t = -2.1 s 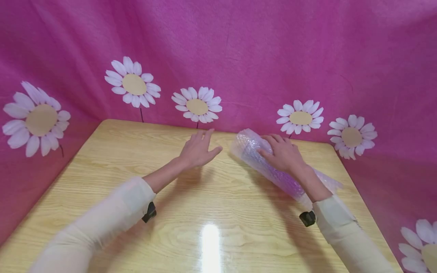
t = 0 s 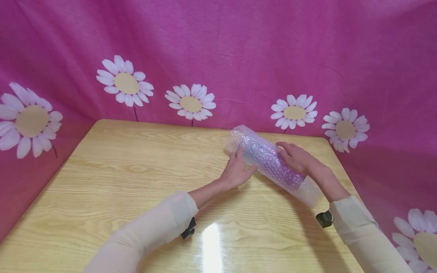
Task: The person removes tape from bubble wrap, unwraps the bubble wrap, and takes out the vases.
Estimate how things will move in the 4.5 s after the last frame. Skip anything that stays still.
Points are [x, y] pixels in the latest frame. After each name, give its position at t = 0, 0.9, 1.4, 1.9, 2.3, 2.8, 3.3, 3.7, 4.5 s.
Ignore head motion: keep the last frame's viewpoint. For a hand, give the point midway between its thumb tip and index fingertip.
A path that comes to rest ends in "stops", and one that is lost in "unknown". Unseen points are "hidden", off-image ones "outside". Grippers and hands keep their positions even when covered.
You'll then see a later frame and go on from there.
purple vase in bubble wrap: [271, 162] [272, 162] [271, 162] [271, 163] [270, 163] [271, 164] [271, 164] [270, 166] [263, 167]
left hand: [251, 153] [253, 151] [255, 150] [256, 149] [256, 150] [260, 153] [261, 154] [261, 154] [255, 150]
right hand: [276, 147] [274, 148] [274, 148] [271, 149] [270, 150] [270, 150] [270, 151] [270, 152] [263, 150]

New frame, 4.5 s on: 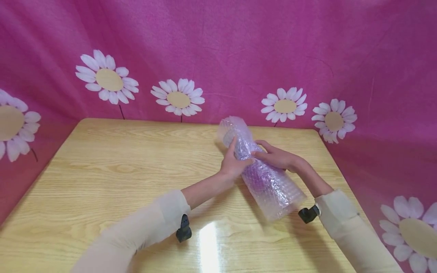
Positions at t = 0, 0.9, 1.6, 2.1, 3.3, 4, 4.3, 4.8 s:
purple vase in bubble wrap: [254, 164] [235, 168] [221, 171] [212, 174] [208, 176] stops
left hand: [245, 147] [230, 146] [219, 147] [212, 149] [208, 148] [205, 146] [203, 149] [210, 161]
right hand: [253, 147] [239, 147] [227, 150] [221, 153] [217, 154] stops

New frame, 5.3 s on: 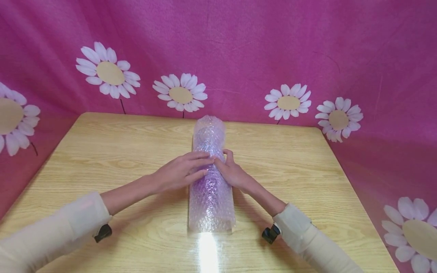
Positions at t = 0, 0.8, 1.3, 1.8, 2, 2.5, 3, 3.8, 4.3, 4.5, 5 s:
right hand: [220, 152] [224, 153] [216, 179] [219, 176] [221, 179] [219, 178] [220, 178] [222, 176] [226, 172] [231, 172] [243, 170]

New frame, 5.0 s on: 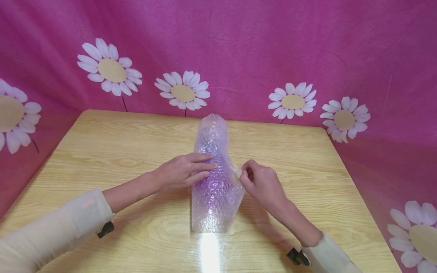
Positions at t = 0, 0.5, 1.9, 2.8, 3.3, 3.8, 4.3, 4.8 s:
right hand: [245, 171] [244, 170] [225, 140] [221, 136] stops

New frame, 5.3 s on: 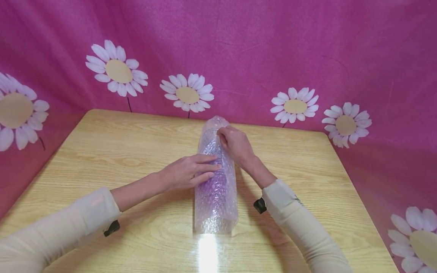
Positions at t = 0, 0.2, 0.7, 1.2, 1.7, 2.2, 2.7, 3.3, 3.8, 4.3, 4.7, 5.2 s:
right hand: [223, 135] [223, 135] [223, 134] [224, 134] [226, 134] [232, 135] [240, 137] [248, 141] [255, 146] [258, 149] [258, 151] [259, 153]

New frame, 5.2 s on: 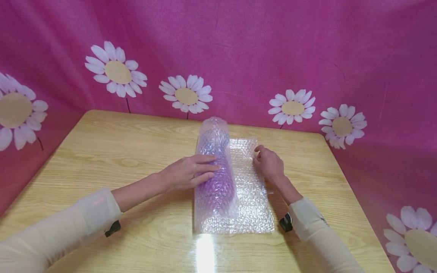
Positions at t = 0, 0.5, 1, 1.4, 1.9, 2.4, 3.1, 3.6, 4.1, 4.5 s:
right hand: [257, 154] [258, 153] [256, 149] [255, 146] [245, 148] [237, 151] [229, 158] [226, 160] [224, 161] [222, 161]

